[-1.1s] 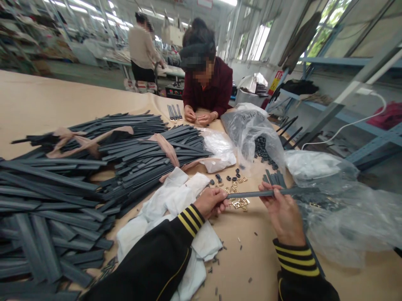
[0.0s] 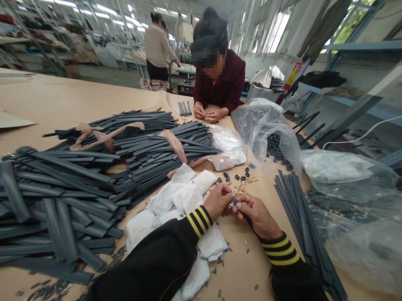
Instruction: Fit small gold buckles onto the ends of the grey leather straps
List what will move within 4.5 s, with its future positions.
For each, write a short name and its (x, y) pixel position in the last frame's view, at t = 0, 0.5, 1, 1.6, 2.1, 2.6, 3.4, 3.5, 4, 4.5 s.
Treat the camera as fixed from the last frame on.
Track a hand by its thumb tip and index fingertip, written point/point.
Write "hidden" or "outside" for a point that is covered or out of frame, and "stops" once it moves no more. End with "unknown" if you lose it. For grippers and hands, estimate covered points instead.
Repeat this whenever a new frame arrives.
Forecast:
grey leather strap: (247, 218) (247, 213) (248, 197) (248, 197) (242, 196) (242, 202) (240, 198) (240, 198) (242, 199) (247, 206)
small dark keeper loop: (219, 180) (219, 180) (225, 178) (229, 186) (232, 194) (236, 197) (237, 195) (237, 194) (239, 197) (241, 197)
left hand: (237, 194)/(233, 197) (240, 206)/(242, 206) (220, 179)/(222, 183) (237, 201)/(244, 201) (231, 196)/(237, 194) (237, 192)/(233, 195) (238, 190)/(234, 192) (236, 191)/(236, 193) (240, 197)/(237, 197) (244, 198)/(239, 199)
right hand: (237, 203)/(237, 204) (241, 201)/(242, 203) (245, 197)/(245, 203) (239, 198)/(238, 200) (244, 198)/(244, 209) (243, 203)/(245, 213) (242, 198)/(239, 204) (243, 197)/(240, 205) (243, 199)/(242, 207) (240, 202)/(239, 204)

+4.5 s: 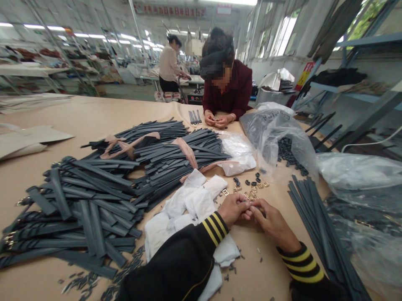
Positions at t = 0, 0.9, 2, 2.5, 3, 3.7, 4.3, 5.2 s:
grey leather strap: (259, 212) (254, 204) hidden hidden (256, 201) (249, 205) (251, 210) (248, 199)
small gold buckle: hidden hidden hidden hidden hidden (242, 198) (245, 204) (249, 209)
left hand: (255, 203)/(249, 204) (233, 197)/(232, 197) (246, 212)/(246, 215) unknown

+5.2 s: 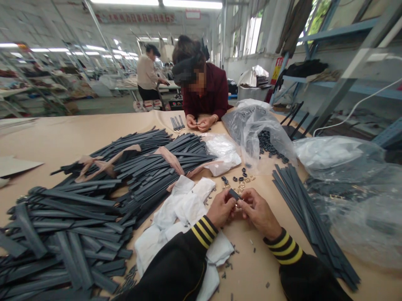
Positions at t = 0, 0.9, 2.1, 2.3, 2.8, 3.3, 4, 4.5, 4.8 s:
grey leather strap: (236, 196) (235, 198) (243, 206) (247, 208) (245, 207) (240, 200) (245, 207) (278, 216) (278, 217)
left hand: (240, 197)/(237, 200) (240, 201)/(241, 203) (242, 201)/(238, 205) (245, 207)/(242, 210) (237, 202)/(237, 207) (234, 195)/(235, 202) (239, 200)/(239, 207) (240, 197)/(243, 211) (243, 203)/(243, 211)
right hand: (238, 201)/(241, 200) (238, 201)/(244, 201) (244, 209)/(249, 215) (244, 212)/(249, 216) (233, 178)/(235, 180) (242, 196)/(245, 202) (241, 204)/(244, 208) (237, 201)/(242, 205) (241, 200)/(242, 204)

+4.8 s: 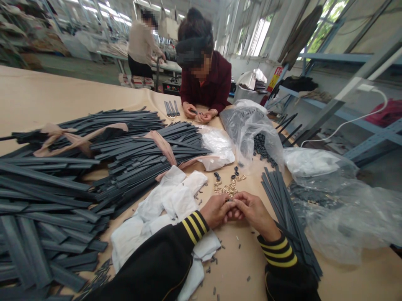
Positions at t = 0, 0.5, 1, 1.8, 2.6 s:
grey leather strap: (267, 217) (243, 208) (240, 207) (236, 203) (253, 216)
right hand: (235, 198)/(233, 202) (244, 211)/(248, 221) (240, 208)/(245, 219) (239, 204)/(237, 203) (236, 203)/(237, 208)

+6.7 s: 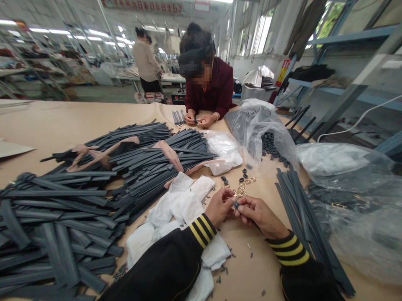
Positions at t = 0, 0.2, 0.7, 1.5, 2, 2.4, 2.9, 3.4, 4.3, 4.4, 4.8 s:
grey leather strap: (252, 221) (253, 219) (245, 203) (252, 195) (251, 198) (249, 199) (255, 196) (247, 200) (248, 200) (250, 196) (241, 203)
small dark keeper loop: (225, 182) (225, 182) (225, 182) (237, 193) (240, 200) (242, 229) (247, 220) (244, 214) (239, 202) (238, 201) (236, 200)
left hand: (237, 198)/(234, 198) (237, 198)/(238, 203) (225, 198)/(231, 198) (241, 198)/(234, 195) (242, 200)/(237, 201) (242, 201)/(236, 200) (246, 229)/(249, 231) (241, 203)/(236, 206) (243, 205)/(238, 207) (240, 202)/(236, 203) (235, 199)/(232, 202)
right hand: (238, 207)/(237, 208) (239, 204)/(239, 207) (245, 206)/(248, 210) (244, 198)/(243, 198) (243, 201)/(243, 202) (244, 201)/(245, 204) (250, 199)/(253, 205) (241, 206)/(242, 207) (243, 202)/(243, 204) (245, 199)/(244, 202) (242, 206)/(247, 216)

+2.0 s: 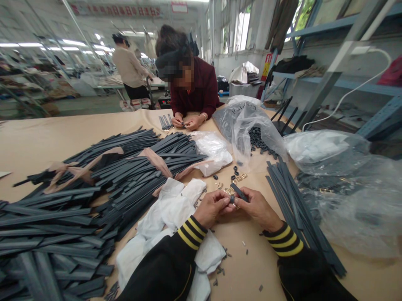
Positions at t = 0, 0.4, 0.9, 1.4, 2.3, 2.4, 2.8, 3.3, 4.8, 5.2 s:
grey leather strap: (242, 195) (241, 196) (246, 193) (238, 198) (239, 197) (241, 193) (232, 202) (230, 200) (237, 191) (237, 194)
small dark keeper loop: (232, 199) (236, 228) (241, 217) (237, 212) (230, 201) (229, 200) (227, 199) (227, 200) hidden hidden
left hand: (232, 199)/(229, 200) (233, 200)/(228, 199) (240, 227)/(243, 228) (232, 202)/(228, 206) (233, 204)/(229, 206) (230, 201)/(227, 203) (226, 199)/(224, 202) (225, 196)/(223, 198) (220, 184)/(222, 186) (232, 199)/(230, 200)
right hand: (234, 200)/(235, 201) (236, 199)/(237, 202) (241, 196)/(245, 202) (233, 204)/(234, 205) (234, 201)/(235, 202) (236, 198)/(235, 200) (234, 204)/(240, 214) (230, 201)/(233, 210) (240, 196)/(238, 197) (230, 200)/(232, 206)

